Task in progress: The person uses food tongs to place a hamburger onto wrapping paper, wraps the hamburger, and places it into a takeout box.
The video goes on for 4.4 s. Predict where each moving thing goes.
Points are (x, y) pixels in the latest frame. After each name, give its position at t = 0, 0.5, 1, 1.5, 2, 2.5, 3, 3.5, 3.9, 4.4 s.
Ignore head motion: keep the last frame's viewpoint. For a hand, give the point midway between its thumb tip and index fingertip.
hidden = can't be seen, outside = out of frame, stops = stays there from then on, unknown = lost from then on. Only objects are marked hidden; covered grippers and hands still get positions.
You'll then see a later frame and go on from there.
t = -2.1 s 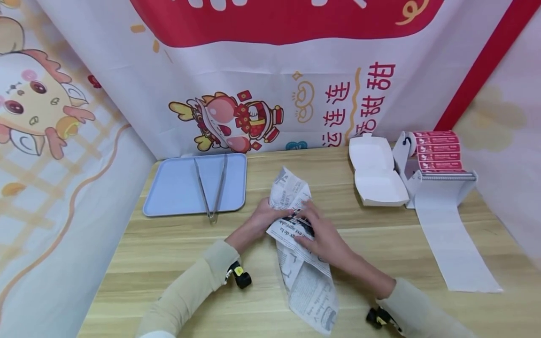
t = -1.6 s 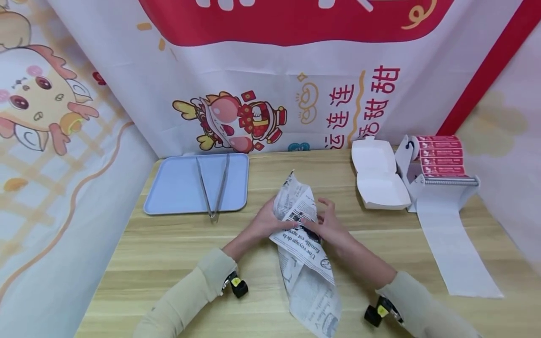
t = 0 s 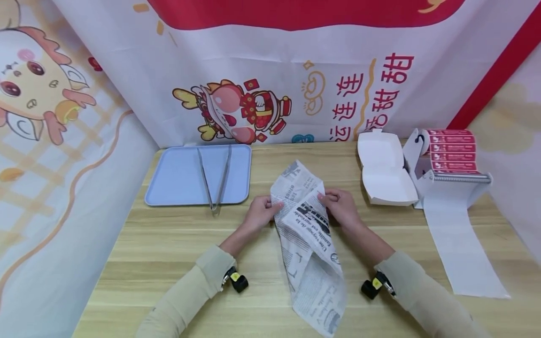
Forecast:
hamburger in newspaper-print wrapping paper: (308, 230) (309, 234) (308, 239) (307, 240) (298, 237) (303, 230) (300, 230) stops
left hand: (279, 203) (281, 204) (282, 206) (286, 198) (282, 193) (284, 187) (285, 180) (304, 182) (300, 171) (304, 175)
right hand: (314, 194) (311, 196) (305, 201) (300, 207) (292, 234) (288, 238) stops

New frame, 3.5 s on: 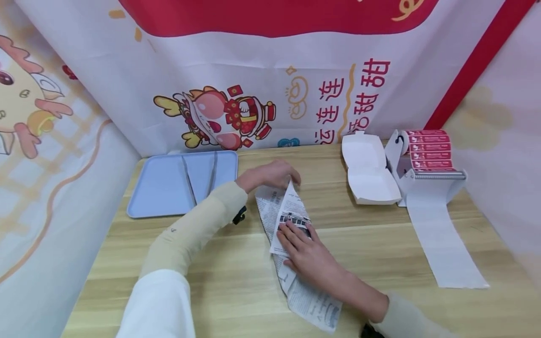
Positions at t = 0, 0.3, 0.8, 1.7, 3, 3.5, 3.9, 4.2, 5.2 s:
left hand: (291, 185) (287, 175) (291, 178) (262, 164) (274, 184) (276, 166) (290, 174) (284, 183) (297, 192)

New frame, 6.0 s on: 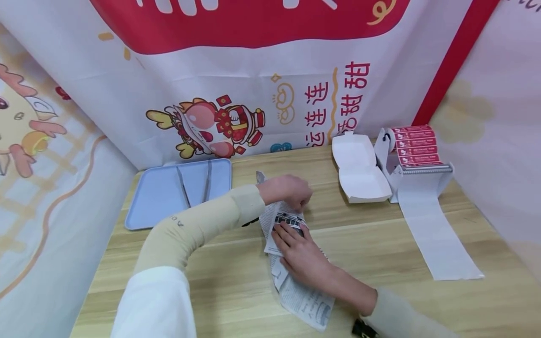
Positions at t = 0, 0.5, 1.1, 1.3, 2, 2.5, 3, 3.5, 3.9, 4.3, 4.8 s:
hamburger in newspaper-print wrapping paper: (285, 230) (284, 230) (281, 246) (284, 230) (283, 233) (284, 238) (291, 242) (291, 245) (293, 251) (294, 251) (291, 242)
left hand: (293, 205) (287, 196) (298, 214) (266, 169) (274, 207) (276, 214) (278, 218) (273, 222) (273, 231) (276, 236) (274, 222)
right hand: (272, 245) (271, 244) (272, 244) (271, 244) (271, 243) (273, 243) (293, 204) (286, 213) (290, 222) (292, 230) (291, 209)

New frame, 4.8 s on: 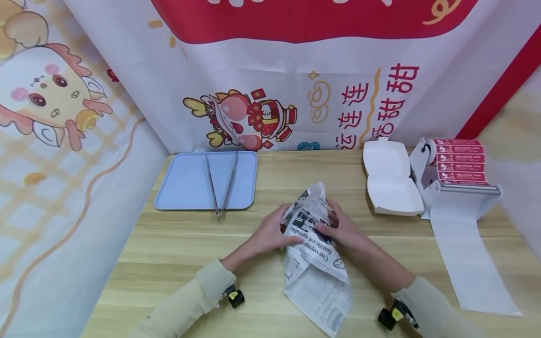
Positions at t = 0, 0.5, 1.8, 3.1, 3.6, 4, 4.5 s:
hamburger in newspaper-print wrapping paper: (312, 244) (311, 242) (309, 255) stops
left hand: (297, 221) (297, 217) (294, 226) (317, 243) (319, 246) (317, 246) (314, 248)
right hand: (315, 210) (312, 206) (322, 229) (328, 216) (329, 216) (327, 257) (325, 264)

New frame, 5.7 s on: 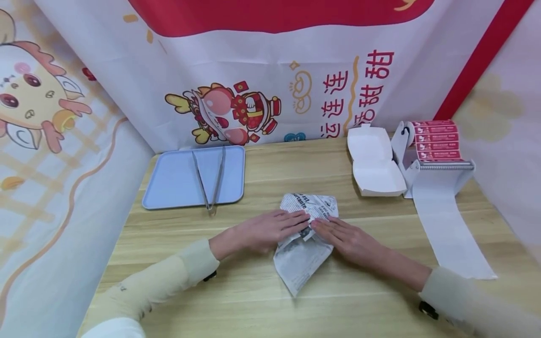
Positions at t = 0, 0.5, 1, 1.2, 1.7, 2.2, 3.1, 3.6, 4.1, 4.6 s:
hamburger in newspaper-print wrapping paper: (306, 232) (309, 229) (310, 229) (310, 229) (308, 227) (307, 223) (306, 220) stops
left hand: (290, 230) (296, 238) (293, 240) (292, 240) (289, 239) (292, 240) (280, 230) (277, 227) (280, 224) (278, 218)
right hand: (317, 234) (317, 233) (324, 232) (323, 233) (321, 232) (321, 229) (328, 227) (327, 225) (321, 222) (321, 218)

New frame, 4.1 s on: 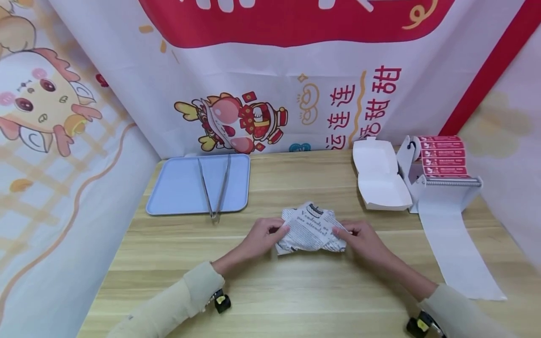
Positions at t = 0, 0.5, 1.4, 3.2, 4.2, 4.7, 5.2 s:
hamburger in newspaper-print wrapping paper: (310, 229) (311, 227) (311, 229) (285, 222) stops
red sticker roll with white backing strip: (445, 223) (445, 223) (445, 223) hidden (458, 230) (457, 233) (450, 230)
left hand: (285, 233) (282, 227) (303, 227) (295, 225) (293, 220) (292, 219) (291, 214)

